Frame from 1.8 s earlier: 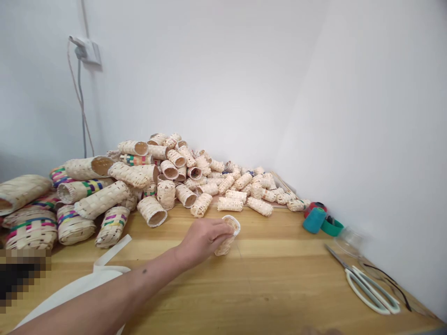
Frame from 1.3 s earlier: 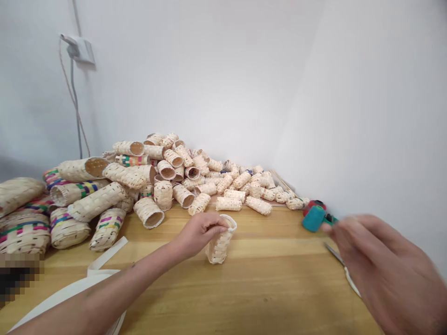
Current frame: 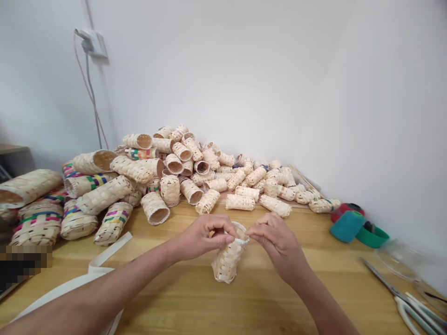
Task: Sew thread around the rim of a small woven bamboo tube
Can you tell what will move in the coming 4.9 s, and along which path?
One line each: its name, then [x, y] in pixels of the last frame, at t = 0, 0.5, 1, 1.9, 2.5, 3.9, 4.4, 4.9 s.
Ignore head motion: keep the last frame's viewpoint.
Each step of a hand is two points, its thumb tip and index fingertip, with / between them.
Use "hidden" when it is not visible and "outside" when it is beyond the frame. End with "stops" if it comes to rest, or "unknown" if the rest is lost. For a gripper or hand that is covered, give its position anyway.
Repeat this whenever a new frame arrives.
needle with thin thread: [247, 235] [243, 241] [242, 241] [243, 242] [243, 245] hidden hidden hidden
left hand: [236, 238]/[236, 243] [237, 242]/[236, 249] [236, 242]/[243, 243] [238, 240]/[238, 249] [244, 243]/[242, 252] [235, 232]/[238, 237] [234, 234]/[236, 238] [239, 244]/[241, 250]
right hand: [254, 233]/[245, 235] [253, 236]/[243, 241] [255, 236]/[243, 241] [252, 237]/[242, 241] [249, 239]/[243, 249] outside/[228, 316] unknown

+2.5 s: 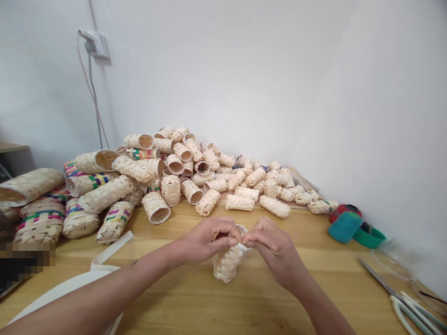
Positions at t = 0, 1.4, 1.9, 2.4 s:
left hand: [244, 241]/[241, 251] [235, 231]/[238, 236] [234, 233]/[236, 238] [239, 243]/[241, 249]
right hand: [248, 238]/[242, 248] outside/[228, 311] unknown

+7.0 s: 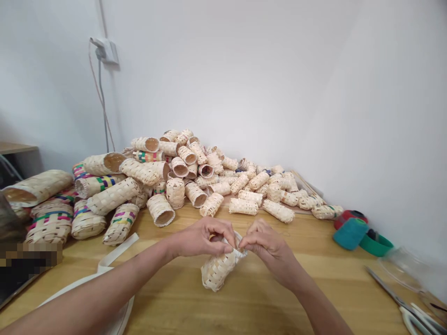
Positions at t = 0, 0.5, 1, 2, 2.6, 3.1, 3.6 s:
small woven bamboo tube: [221, 266] [220, 268] [221, 268] [221, 265] [224, 244] [220, 243] [225, 248]
left hand: [234, 252]/[235, 254] [235, 256]/[235, 259] [238, 256]/[236, 258] [239, 241]/[235, 244] [230, 229]/[230, 230] [226, 226]/[226, 228] [230, 236]/[231, 236]
right hand: [246, 242]/[238, 250] [244, 244]/[238, 256] [242, 246]/[241, 260] [245, 241]/[238, 242] [235, 306]/[230, 294] unknown

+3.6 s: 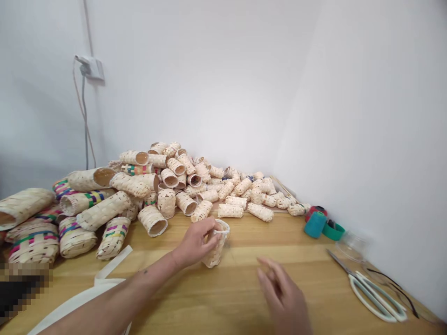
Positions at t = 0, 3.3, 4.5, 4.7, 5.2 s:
left hand: [221, 235]/[221, 235] [219, 231]/[221, 226] [217, 222]/[215, 228] [215, 219]/[212, 226] [218, 223]/[216, 227]

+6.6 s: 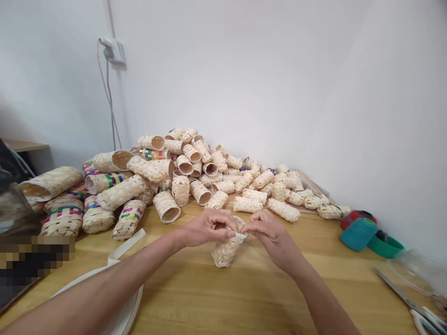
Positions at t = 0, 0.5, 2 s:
needle with thin thread: [242, 233] hidden [251, 245]

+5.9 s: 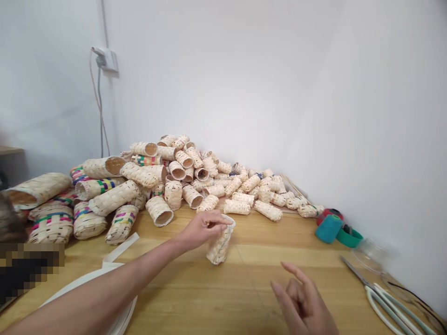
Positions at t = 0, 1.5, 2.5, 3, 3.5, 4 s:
small woven bamboo tube: [221, 241] [219, 241] [223, 244] [223, 250] stops
needle with thin thread: [242, 257] hidden [238, 229] [239, 234] [238, 238] [236, 242]
left hand: [228, 227]/[232, 225] [226, 224]/[233, 223] [231, 232]/[231, 236] [231, 239]/[230, 242] [231, 240]/[232, 243] [234, 244]/[234, 248]
right hand: [272, 281]/[274, 264] [302, 288]/[296, 259] [246, 227]/[237, 227] [246, 230]/[237, 234] [243, 232]/[236, 238] [242, 234]/[234, 245]

